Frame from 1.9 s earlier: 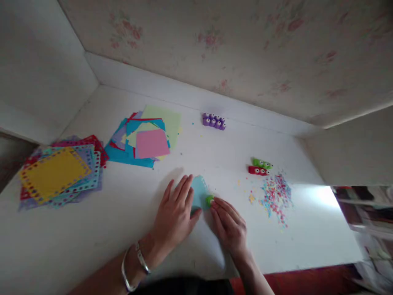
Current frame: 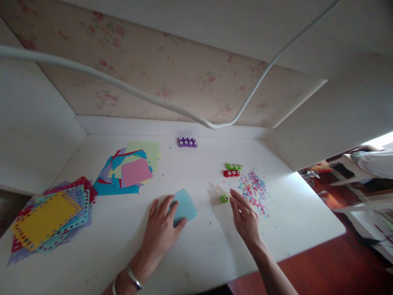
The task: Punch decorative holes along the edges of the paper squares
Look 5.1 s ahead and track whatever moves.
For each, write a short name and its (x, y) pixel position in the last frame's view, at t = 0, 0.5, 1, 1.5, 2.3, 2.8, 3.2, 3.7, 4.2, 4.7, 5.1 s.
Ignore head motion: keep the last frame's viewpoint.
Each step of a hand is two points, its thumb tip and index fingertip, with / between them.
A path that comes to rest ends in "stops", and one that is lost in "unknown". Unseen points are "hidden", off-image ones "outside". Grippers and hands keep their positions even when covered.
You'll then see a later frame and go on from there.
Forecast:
green craft punch: (224, 198) (224, 198) (227, 163) (226, 165) stops
purple craft punch: (195, 143) (195, 143) (195, 143) (195, 143) (201, 163) (200, 200) (199, 201) (198, 205) stops
left hand: (183, 217)/(179, 204) (182, 216)/(179, 202) (181, 216)/(179, 202) (181, 214)/(180, 202) (175, 206)/(173, 194) (176, 205)/(177, 192) (172, 200)/(174, 196) (172, 201)/(174, 197) (172, 202)/(176, 197) (171, 201)/(174, 195) (171, 200)/(173, 195)
right hand: (231, 201)/(227, 195) (224, 200)/(223, 194) (229, 164)/(224, 164) (218, 158)/(216, 159) (201, 163)/(198, 159) (204, 202)/(201, 197) (204, 205)/(201, 198) (201, 207)/(199, 200) (200, 208)/(198, 200) (200, 210)/(198, 206) (200, 210)/(200, 205)

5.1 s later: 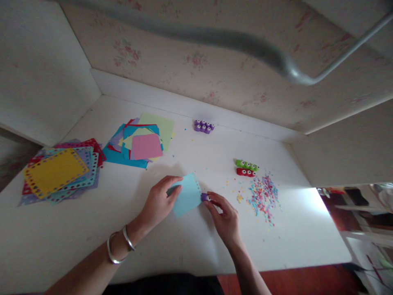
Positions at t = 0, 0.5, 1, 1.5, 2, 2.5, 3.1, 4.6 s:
light blue paper square: (185, 194) (189, 197) (192, 201) (192, 204) (193, 205) (194, 205) (194, 204) (191, 203)
purple craft punch: (204, 197) (204, 197) (204, 195) (205, 195) (205, 195) (201, 192) (198, 190) (216, 194)
left hand: (180, 186)/(183, 181) (186, 196)/(185, 190) (192, 209)/(194, 197) (195, 213)/(193, 198) (196, 215)/(194, 199) (195, 216)/(193, 199) (195, 215)/(194, 198) (191, 210)/(192, 197)
right hand: (208, 203)/(207, 197) (207, 202)/(205, 196) (209, 203)/(207, 195) (209, 202)/(208, 194) (215, 201)/(214, 198) (217, 178)/(225, 199) (206, 179)/(218, 196) (217, 195)/(212, 193)

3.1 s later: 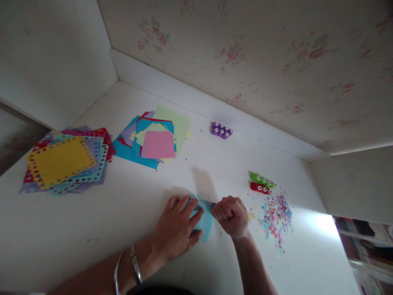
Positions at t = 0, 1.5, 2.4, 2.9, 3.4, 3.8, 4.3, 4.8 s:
light blue paper square: (203, 218) (201, 216) (201, 211) (201, 211) (201, 211) (201, 211) (199, 210) (196, 211)
purple craft punch: (214, 206) (229, 210) (283, 179) (276, 178) stops
purple craft punch: (225, 134) (225, 134) (225, 134) (225, 134) (225, 134) (225, 134) (225, 134) (226, 156)
left hand: (205, 232)/(204, 211) (200, 225)/(202, 209) (195, 213)/(200, 203) (196, 212)/(200, 202) (196, 213)/(200, 202) (195, 212)/(200, 203) (193, 211)/(199, 199) (191, 212)/(196, 197)
right hand: (224, 196)/(234, 217) (231, 213)/(225, 208) (288, 179)/(283, 177) (282, 178)/(275, 175) (282, 178)/(275, 176) (285, 179)/(279, 175) (234, 146)/(231, 137) (230, 159)/(228, 154)

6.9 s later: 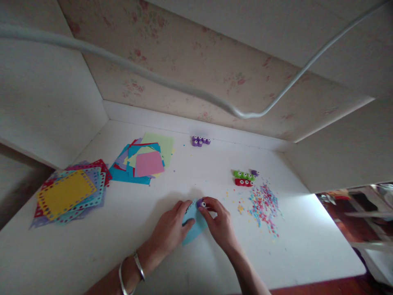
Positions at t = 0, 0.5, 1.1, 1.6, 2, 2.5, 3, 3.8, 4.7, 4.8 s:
left hand: (191, 220)/(192, 204) (197, 226)/(196, 214) (198, 231)/(200, 219) (198, 231)/(200, 218) (198, 229)/(200, 217) (197, 228)/(200, 215) (198, 229)/(200, 216) (198, 231)/(199, 218) (198, 229)/(199, 214) (198, 228)/(200, 213)
right hand: (202, 208)/(202, 202) (203, 214)/(203, 207) (203, 214)/(202, 207) (203, 214)/(202, 206) (202, 214)/(201, 206) (203, 215)/(202, 206) (202, 214)/(202, 207) (219, 209)/(216, 216) (197, 199)/(208, 218) (196, 199)/(207, 219)

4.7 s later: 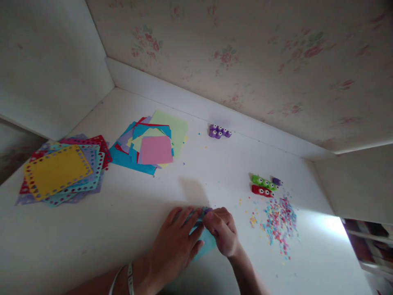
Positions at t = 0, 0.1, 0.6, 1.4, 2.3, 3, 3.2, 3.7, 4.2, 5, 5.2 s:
light blue paper square: (204, 238) (204, 237) (205, 239) (203, 235) (203, 230) (196, 225) (195, 231) (198, 234) (196, 234) (198, 241) (198, 238)
purple craft punch: (208, 212) (208, 212) (212, 216) (266, 196) (271, 179) stops
purple craft punch: (217, 134) (217, 134) (217, 134) (217, 134) (217, 134) (219, 148) (223, 169) (216, 210) (213, 211) (205, 215) (205, 215)
left hand: (203, 240)/(207, 222) (204, 240)/(208, 221) (205, 243)/(207, 227) (199, 235)/(207, 230) (197, 224)/(206, 220) (189, 220)/(194, 202) (190, 221)/(194, 215) (199, 219)/(198, 213) (197, 219)/(198, 214) (197, 226)/(199, 214) (197, 226)/(199, 214)
right hand: (210, 211)/(220, 236) (210, 212)/(219, 237) (216, 219)/(214, 221) (278, 206)/(272, 198) (279, 171)/(270, 164) (220, 148)/(217, 145) (225, 171)/(222, 167) (220, 220)/(217, 209) (217, 220)/(214, 210) (212, 226)/(206, 217) (212, 227)/(206, 218)

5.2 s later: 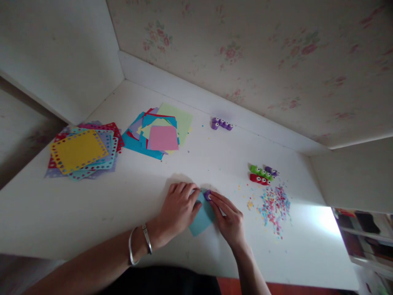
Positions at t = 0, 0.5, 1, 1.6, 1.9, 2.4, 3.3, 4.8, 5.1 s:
light blue paper square: (201, 213) (201, 212) (201, 212) (201, 212) (201, 212) (201, 214) (203, 214) (197, 200) (199, 199)
purple craft punch: (208, 195) (208, 194) (207, 194) (207, 193) (208, 193) (211, 193) (283, 170) (272, 166) (272, 166)
purple craft punch: (215, 125) (215, 125) (215, 125) (215, 125) (215, 125) (215, 125) (215, 125) (218, 138) (216, 173)
left hand: (200, 203)/(202, 194) (200, 202)/(202, 194) (200, 202)/(202, 193) (200, 203)/(201, 192) (200, 202)/(202, 193) (200, 202)/(202, 193) (198, 200)/(202, 192) (196, 189)/(196, 188) (198, 187)/(197, 185)
right hand: (213, 205)/(208, 196) (214, 203)/(209, 196) (214, 202)/(209, 196) (217, 210)/(209, 203) (214, 201)/(208, 199) (212, 199)/(209, 198) (283, 171)/(280, 168) (222, 139)/(218, 137) (221, 179)/(220, 172)

